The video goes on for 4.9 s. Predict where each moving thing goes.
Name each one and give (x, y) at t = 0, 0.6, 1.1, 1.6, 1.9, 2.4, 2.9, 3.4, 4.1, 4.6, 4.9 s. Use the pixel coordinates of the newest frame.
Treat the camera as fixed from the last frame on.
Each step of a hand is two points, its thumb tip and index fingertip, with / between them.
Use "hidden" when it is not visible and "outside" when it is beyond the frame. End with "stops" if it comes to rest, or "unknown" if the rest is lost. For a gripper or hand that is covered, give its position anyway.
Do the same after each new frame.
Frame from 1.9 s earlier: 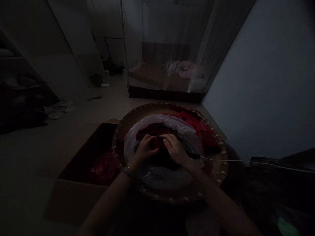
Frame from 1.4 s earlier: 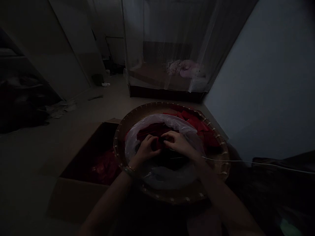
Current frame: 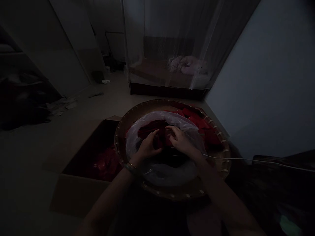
red fabric pouch: (161, 138) (159, 140) (160, 140) (160, 142) (159, 141) (163, 139) (167, 141) (173, 141) (170, 141) (168, 144) (167, 144)
left hand: (161, 148)/(160, 130) (161, 150)/(161, 131) (162, 150)/(160, 131) (161, 150)/(160, 131) (161, 150)/(160, 131) (163, 148)/(161, 135) (166, 148)/(165, 145) (172, 142)/(171, 143) (172, 152)/(171, 148) (173, 154)/(170, 151) (173, 151)/(170, 149)
right hand: (171, 137)/(164, 130) (163, 140)/(158, 135) (166, 139)/(162, 138) (165, 140)/(163, 139) (164, 138)/(161, 137) (167, 139)/(166, 137) (173, 141)/(173, 139) (177, 138)/(178, 141) (175, 138)/(174, 131) (171, 138)/(173, 140) (169, 139)/(171, 142)

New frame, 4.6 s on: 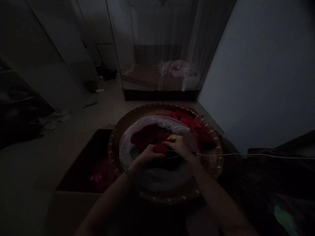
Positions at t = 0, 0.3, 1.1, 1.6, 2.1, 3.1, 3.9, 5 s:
red fabric pouch: (160, 147) (160, 148) (159, 145) (163, 151) (166, 152) (165, 149) stops
black corded heat sealer: (186, 153) (186, 153) (179, 149) (178, 148) (178, 142) (181, 140) (178, 141) hidden
left hand: (166, 157)/(164, 154) (165, 154)/(163, 153) (164, 153)/(163, 148) (169, 161)/(168, 156) (166, 165)/(167, 162) (166, 163)/(166, 161) (166, 165)/(165, 163) (164, 162)/(165, 159)
right hand: (163, 142)/(165, 144) (161, 143)/(163, 145) (178, 154)/(174, 146) (170, 151)/(169, 144) (173, 143)/(171, 141) (176, 144)/(175, 138) (174, 143)/(173, 139) (165, 136)/(168, 141)

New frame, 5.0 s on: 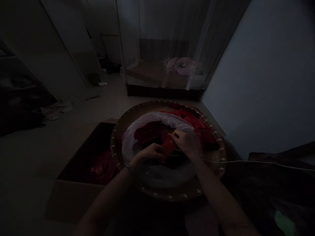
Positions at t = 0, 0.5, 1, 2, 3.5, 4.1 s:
red fabric pouch: (168, 147) (136, 157) (96, 170) stops
right hand: (169, 133)/(172, 138) (173, 131)/(169, 134) (167, 139)/(166, 136) (170, 138)/(165, 132) (166, 141)/(163, 141) (163, 141)/(160, 145)

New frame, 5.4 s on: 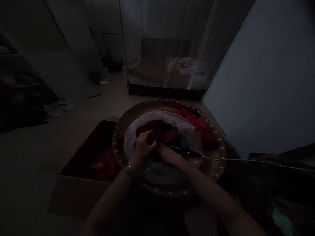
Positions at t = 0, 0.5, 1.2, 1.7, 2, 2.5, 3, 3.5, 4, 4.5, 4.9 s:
left hand: (154, 140)/(153, 131) (154, 139)/(152, 131) (157, 144)/(158, 135) (157, 144)/(158, 135) (158, 145)/(159, 136) (158, 145)/(159, 136) (158, 145)/(158, 136) (158, 147)/(159, 133) (158, 147)/(156, 131) stops
right hand: (158, 154)/(149, 149) (163, 143)/(162, 138) (179, 124)/(171, 125) (176, 127)/(173, 126) (178, 125)/(172, 124) (174, 125)/(164, 126) (170, 129)/(157, 129) (172, 124)/(166, 120) (170, 126)/(162, 127) (160, 137)/(158, 138) (161, 144)/(159, 141)

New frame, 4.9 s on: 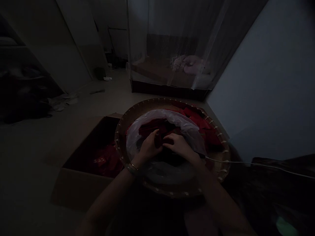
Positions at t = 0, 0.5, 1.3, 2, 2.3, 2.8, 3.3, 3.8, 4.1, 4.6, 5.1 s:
left hand: (161, 146)/(159, 130) (159, 143)/(157, 128) (158, 140)/(155, 128) (159, 142)/(157, 128) (159, 142)/(157, 128) (159, 143)/(158, 129) (162, 144)/(158, 128) (165, 146)/(165, 142) (166, 145)/(165, 144) (166, 153)/(165, 149) (166, 145)/(165, 144)
right hand: (164, 143)/(162, 140) (169, 134)/(166, 135) (166, 147)/(162, 148) (165, 131)/(160, 129) (160, 138)/(161, 138) (161, 136)/(161, 139) (163, 137)/(162, 138) (168, 137)/(168, 140) (166, 138)/(166, 139) (171, 136)/(173, 140) (167, 142)/(166, 143)

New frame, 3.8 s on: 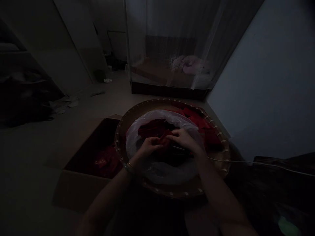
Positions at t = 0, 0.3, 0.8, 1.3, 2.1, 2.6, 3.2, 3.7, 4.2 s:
red fabric pouch: (163, 141) (163, 141) (163, 143) (163, 140) (162, 143) (164, 144) (167, 131) (170, 136) (150, 127)
left hand: (164, 147)/(164, 143) (165, 146)/(164, 144) (165, 153)/(165, 149) (165, 145)/(165, 144) (165, 152)/(164, 148) (164, 150)/(165, 143) (165, 124)/(164, 120) (177, 136)/(174, 132) (139, 119)/(147, 120)
right hand: (167, 137)/(167, 140) (165, 139)/(165, 140) (169, 136)/(172, 140) (165, 142)/(165, 143) (165, 144)/(165, 147) (167, 145)/(165, 145) (168, 134)/(168, 128) unknown

